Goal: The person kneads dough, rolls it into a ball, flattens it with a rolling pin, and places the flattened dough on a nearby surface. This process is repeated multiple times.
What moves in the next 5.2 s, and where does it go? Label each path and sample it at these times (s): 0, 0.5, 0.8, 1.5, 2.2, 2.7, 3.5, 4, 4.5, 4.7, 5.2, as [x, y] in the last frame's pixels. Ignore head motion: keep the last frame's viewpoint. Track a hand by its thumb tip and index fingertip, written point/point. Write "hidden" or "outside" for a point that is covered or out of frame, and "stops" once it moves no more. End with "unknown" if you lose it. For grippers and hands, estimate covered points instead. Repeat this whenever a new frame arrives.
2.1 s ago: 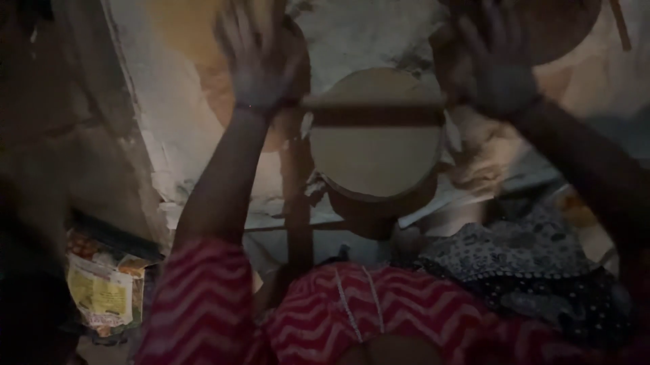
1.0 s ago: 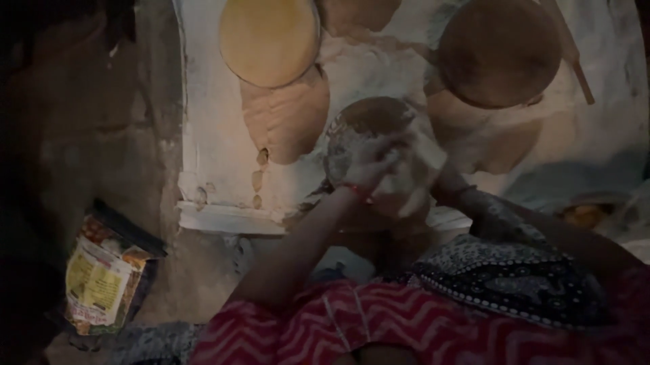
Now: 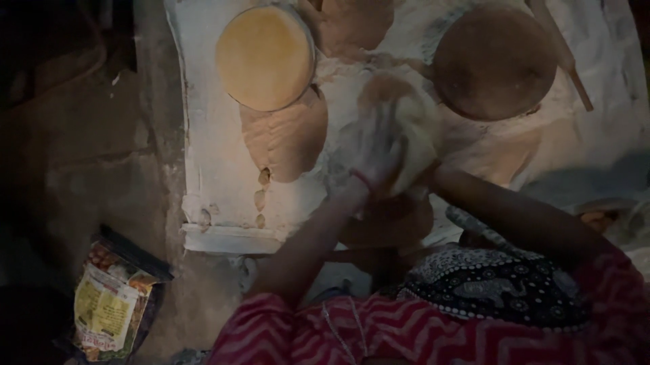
round flattened dough sheet: [408, 140] [334, 160] [222, 80] [264, 43] [265, 80] stops
yellow dough piece: [262, 187] [262, 187] [262, 187] [262, 187] [262, 187] [269, 169] [351, 161] [352, 163] [358, 156] [358, 156] [348, 156]
left hand: [361, 118]/[375, 104] [356, 153]/[356, 130] [266, 78]/[248, 52] [253, 50]/[224, 37] [256, 194]/[247, 186] [258, 173]/[255, 168] [345, 176]/[354, 155] [355, 186]/[359, 173] [341, 183]/[341, 165] [293, 194]/[294, 181] [283, 183]/[277, 172]
right hand: [380, 142]/[379, 118] [393, 134]/[385, 133] [407, 150]/[399, 151] [407, 148]/[397, 150] [405, 144]/[399, 145] [404, 144]/[397, 145] [394, 143]/[389, 144] [356, 193]/[340, 176] [377, 180]/[370, 172] [379, 162]/[375, 148] [358, 186]/[351, 174]

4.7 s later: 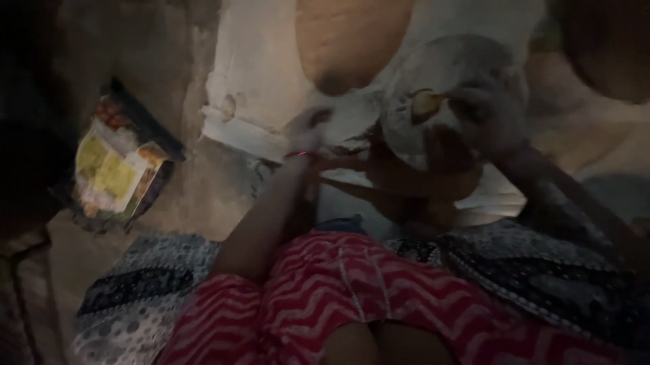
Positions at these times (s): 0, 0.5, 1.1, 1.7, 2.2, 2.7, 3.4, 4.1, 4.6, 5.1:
wooden rolling pin: [571, 218] [571, 218] [571, 218] [571, 218] [571, 218] [571, 218] [571, 218] [571, 218] [571, 218] [550, 243]
yellow dough piece: [426, 103] [413, 99] [400, 110] [411, 130] [422, 148] hidden hidden hidden hidden hidden
left hand: [325, 124]/[329, 109] [321, 110]/[316, 95] [386, 65]/[445, 70] [399, 128]/[408, 54] [415, 119]/[408, 40] [411, 131]/[407, 58] [490, 166]/[509, 134] [405, 14]/[418, 2] [434, 52]/[440, 25] [424, 128]/[441, 103]
right hand: [449, 117]/[451, 98] [411, 139]/[408, 122] [415, 125]/[410, 108] [390, 136]/[398, 60] [396, 117]/[406, 43] [402, 134]/[406, 64] [451, 192]/[444, 190] [472, 44]/[462, 18] [540, 117]/[539, 102] [471, 195]/[473, 182]

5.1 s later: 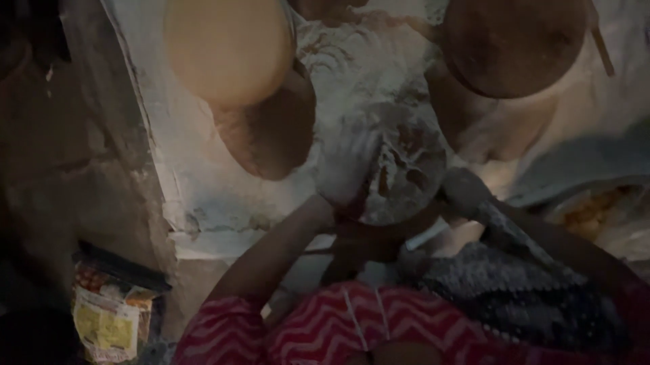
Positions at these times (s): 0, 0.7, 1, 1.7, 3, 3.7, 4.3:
wooden rolling pin: [518, 235] [390, 181] [383, 179] [380, 138] [389, 159] [396, 157] [382, 242]
yellow dough piece: hidden [386, 160] [386, 160] [386, 160] [386, 160] [386, 160] [386, 145]
left hand: [372, 164]/[377, 138] [313, 174]/[298, 126] [317, 178]/[305, 137] [292, 129]/[272, 91] [298, 154]/[277, 116] [303, 151]/[282, 118] [364, 124]/[360, 116]
right hand: [440, 201]/[437, 188] [447, 167]/[458, 134] [453, 171]/[449, 129] [437, 119]/[438, 82] [434, 111]/[434, 75] [438, 134]/[431, 93] [429, 240]/[424, 220]

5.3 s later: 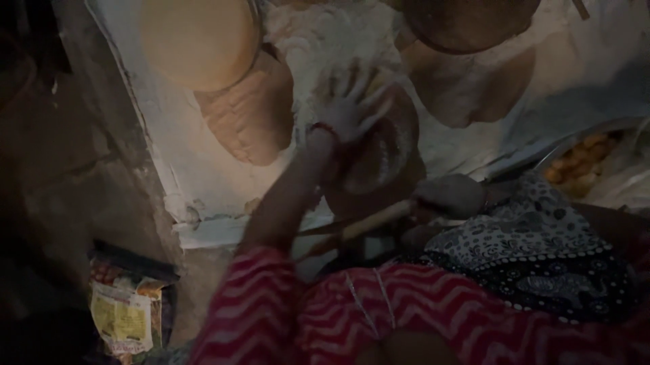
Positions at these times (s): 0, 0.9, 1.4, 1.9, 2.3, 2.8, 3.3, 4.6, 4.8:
wooden rolling pin: [376, 220] [379, 169] [374, 173] [366, 209] [392, 195] [366, 92] [371, 131] [328, 64] [327, 66]
yellow dough piece: [350, 91] [365, 126] [365, 126] [330, 133] [367, 139] [376, 132] [376, 132] [420, 134] [419, 141]
left hand: [381, 126]/[392, 95] [316, 166]/[301, 127] [327, 167]/[313, 131] [354, 170]/[373, 137] [382, 144]/[365, 108] [290, 72]/[271, 28] [301, 130]/[282, 88] [346, 134]/[341, 126] [346, 134]/[344, 125]
right hand: [434, 215]/[415, 193] [447, 140]/[437, 104] [438, 173]/[426, 150] [438, 194]/[421, 180] [439, 188]/[421, 176] [438, 72]/[437, 25] [437, 122]/[429, 81] [401, 142]/[402, 124] [391, 147]/[390, 125]

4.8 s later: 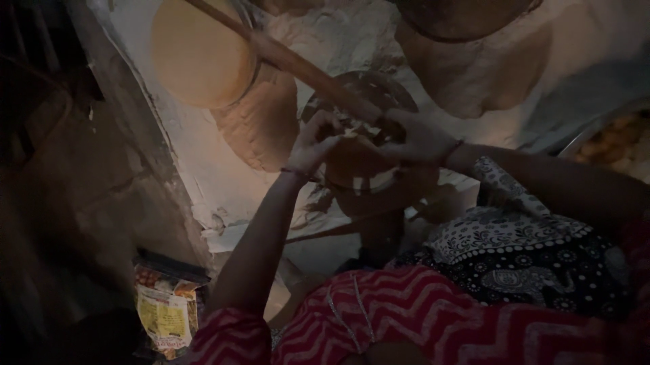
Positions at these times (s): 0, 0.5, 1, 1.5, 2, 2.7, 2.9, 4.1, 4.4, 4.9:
wooden rolling pin: [313, 75] [319, 52] [319, 56] [326, 42] [360, 26] [346, 40] [361, 36] [371, 103] [378, 174] [381, 171]
yellow dough piece: [357, 155] [358, 167] [358, 161] [357, 150] [352, 128] [371, 144] [334, 160] [359, 132] stops
left hand: [339, 139]/[336, 130] [346, 132]/[345, 127] [336, 143]/[331, 137] [336, 138]/[333, 135] [308, 104]/[316, 99] [402, 165]/[403, 131] [371, 188]/[372, 145] [302, 105]/[285, 60] [341, 161]/[331, 121] [340, 155]/[317, 121]
right hand: [382, 150]/[382, 127] [384, 140]/[382, 112] [377, 136]/[376, 109] [379, 123]/[382, 89] [386, 97]/[391, 67] [421, 113]/[429, 100] [427, 108]/[427, 92] [451, 79]/[448, 52] [444, 177]/[438, 165] [453, 166]/[454, 153]

